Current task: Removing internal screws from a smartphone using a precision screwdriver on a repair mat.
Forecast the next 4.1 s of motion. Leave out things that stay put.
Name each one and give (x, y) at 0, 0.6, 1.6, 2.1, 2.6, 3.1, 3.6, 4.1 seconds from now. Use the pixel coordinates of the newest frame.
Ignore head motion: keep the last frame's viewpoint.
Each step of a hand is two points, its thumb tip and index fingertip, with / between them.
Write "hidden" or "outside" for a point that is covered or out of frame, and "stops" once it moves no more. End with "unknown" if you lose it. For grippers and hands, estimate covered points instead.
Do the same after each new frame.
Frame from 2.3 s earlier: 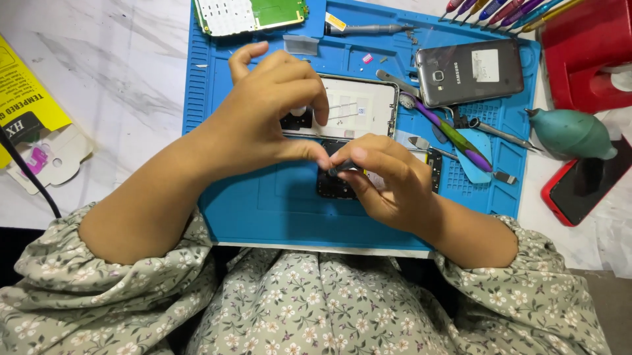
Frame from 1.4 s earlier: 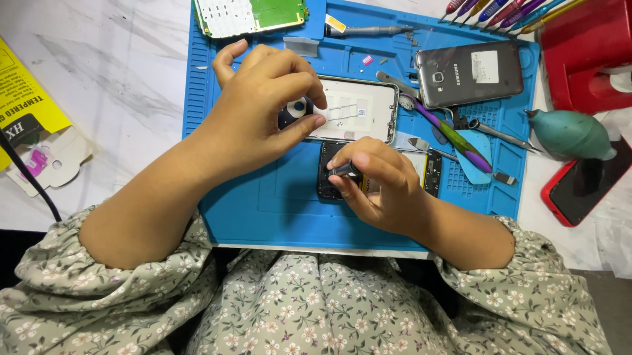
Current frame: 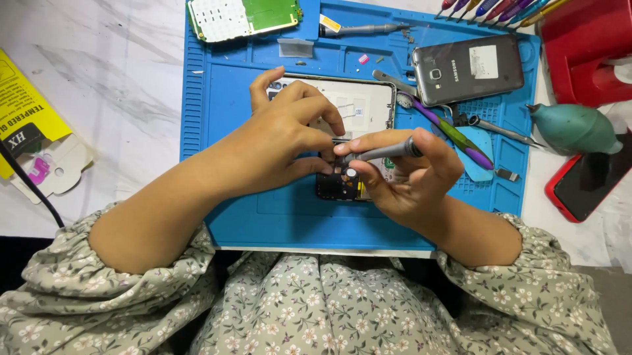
gray precision screwdriver: (385, 152) (358, 150) (355, 151) (358, 150) (346, 155) (344, 157) (348, 155) (357, 151)
left hand: (329, 172)/(329, 159) (326, 120)/(332, 117) (324, 154)/(330, 152) (321, 169)/(333, 152) (326, 168)/(337, 153) (321, 169)/(335, 154) stops
right hand: (357, 168)/(419, 135) (339, 165)/(373, 133) (346, 164)/(367, 137) (342, 165)/(379, 135) (334, 166)/(362, 143) (341, 169)/(360, 151) (345, 167)/(365, 139) (348, 165)/(379, 134)

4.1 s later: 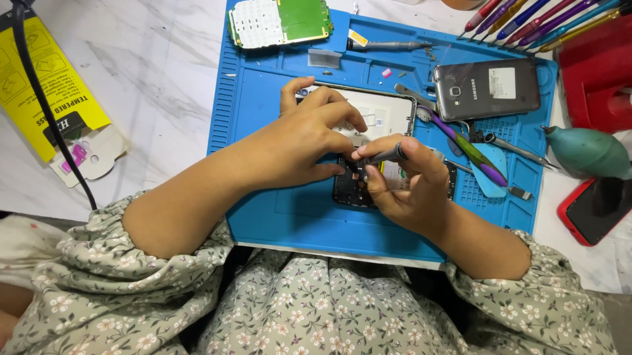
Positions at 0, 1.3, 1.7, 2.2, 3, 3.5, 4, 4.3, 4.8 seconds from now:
gray precision screwdriver: (380, 157) (400, 182) (390, 177) (388, 178) (389, 172) (410, 175) (378, 196) (375, 194) (364, 212)
left hand: (339, 175)/(356, 159) (314, 110)/(361, 89) (334, 111)/(353, 105) (337, 115)/(353, 113) (343, 135)/(357, 129) (355, 191)/(359, 182) (346, 122)/(364, 104) (343, 126)/(357, 116) (346, 135)/(360, 125)
right hand: (368, 171)/(405, 141) (380, 195)/(427, 170) (369, 192)/(412, 163) (365, 192)/(410, 166) (376, 187)/(408, 157) (394, 187)/(456, 167) (368, 205)/(393, 188) (363, 206)/(390, 188) (371, 220)/(370, 216)

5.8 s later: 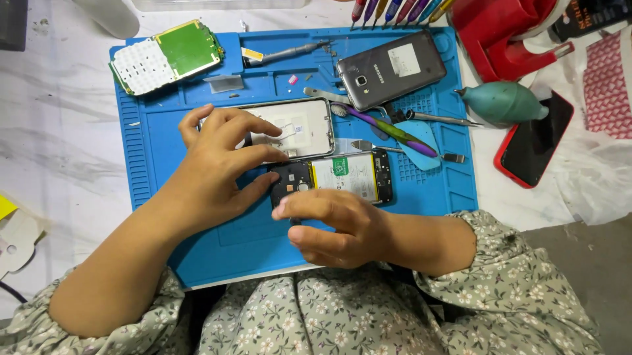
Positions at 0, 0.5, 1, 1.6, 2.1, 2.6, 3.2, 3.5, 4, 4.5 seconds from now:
gray precision screwdriver: (295, 221) (301, 213) (302, 205) (303, 197) (324, 171) (329, 170) (349, 158) (393, 132) (471, 103) (511, 145)
opened smartphone with exposed battery: (332, 183) (332, 184) (330, 185) (329, 186) (326, 187) (330, 188) (334, 186) (334, 186) (352, 180) (336, 180)
left hand: (276, 176)/(282, 165) (279, 183)/(283, 170) (275, 181)/(280, 169) (274, 184)/(280, 177) (288, 217)/(289, 201) (303, 216)/(284, 194) (316, 197)/(307, 183) (299, 165)/(289, 168) (344, 156)/(335, 147) (353, 210)/(366, 170)
right hand: (303, 236)/(294, 236) (301, 225)/(299, 205) (300, 223)/(292, 220) (299, 212)/(304, 181) (313, 191)/(338, 147) (320, 188)/(350, 143) (335, 175)/(374, 128) (373, 145)/(432, 104) (436, 102)/(545, 85) (473, 148)/(585, 136)

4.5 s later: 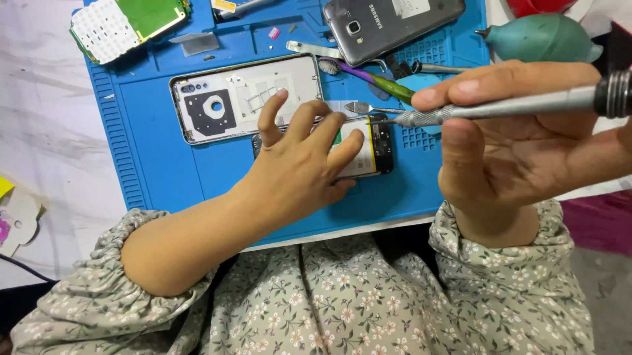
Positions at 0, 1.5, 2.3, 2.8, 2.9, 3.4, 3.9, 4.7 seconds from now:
gray precision screwdriver: (513, 106) (368, 156) (357, 163) (352, 173) (357, 170) (358, 160) (355, 168) (343, 155)
opened smartphone with exposed battery: (326, 151) (288, 175) (287, 174) (289, 173) (290, 175) (290, 173) (291, 173) (287, 167)
left hand: (346, 183)/(355, 139) (305, 168)/(319, 163) (309, 172)/(322, 160) (312, 176)/(328, 157) (313, 175)/(327, 160) (318, 185)/(327, 161) (314, 183)/(323, 164) (307, 189)/(323, 154)
right hand: (469, 110)/(618, 91) (354, 165)/(395, 154) (347, 174)/(372, 164) (349, 178)/(362, 180) (354, 174)/(363, 172) (357, 174)/(367, 160) (353, 172)/(365, 167) (339, 166)/(349, 157)

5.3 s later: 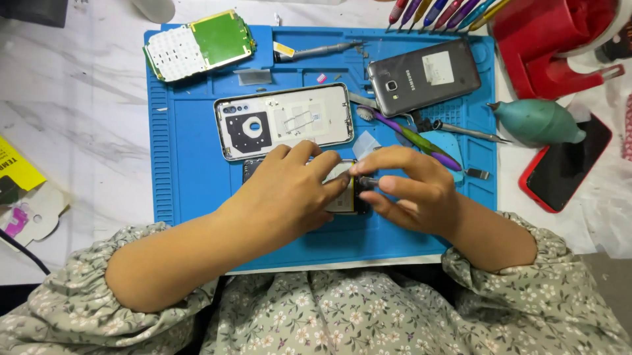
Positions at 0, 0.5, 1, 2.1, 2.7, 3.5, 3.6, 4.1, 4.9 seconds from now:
gray precision screwdriver: (369, 181) (378, 179) (374, 185) (384, 165) (397, 152) (385, 155) (386, 154) (377, 161) (381, 164)
left hand: (327, 214)/(339, 182) (331, 220)/(332, 180) (349, 190)/(358, 174) (351, 180)/(346, 176) (346, 164)/(341, 172) (311, 120)/(310, 129) (314, 129)/(316, 135) (332, 155)/(336, 161) (341, 134)/(350, 117)
right hand: (371, 193)/(381, 181) (377, 190)/(389, 176) (376, 193)/(386, 190) (372, 183)/(405, 146) (379, 167)/(422, 137) (366, 168)/(406, 143) (365, 166)/(405, 142) (370, 169)/(393, 158) (369, 172)/(397, 156)

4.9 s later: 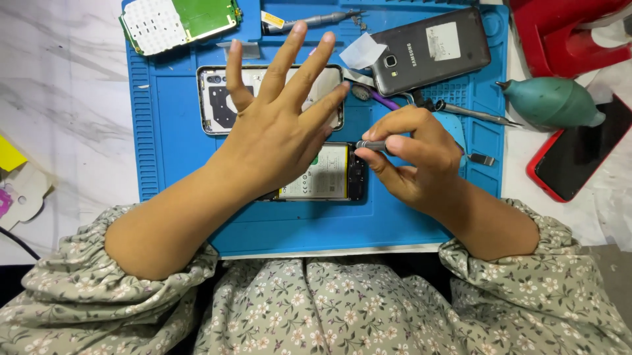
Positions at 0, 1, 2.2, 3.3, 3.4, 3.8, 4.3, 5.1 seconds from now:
gray precision screwdriver: (373, 145) (378, 133) (382, 124) (379, 161) (376, 164) (369, 166) (360, 170) (361, 173)
left hand: (333, 113)/(343, 94) (333, 151)/(343, 133) (327, 149)/(343, 135) (304, 100)/(304, 113) (299, 108)/(310, 114) (308, 108)/(314, 117) (300, 119)/(316, 124) (309, 126)/(324, 130)
right hand: (362, 154)/(389, 136) (374, 145)/(400, 112) (374, 137)/(401, 105) (367, 175)/(396, 144) (363, 178)/(389, 152) (357, 181)/(378, 159) (355, 184)/(369, 165) (358, 187)/(371, 160)

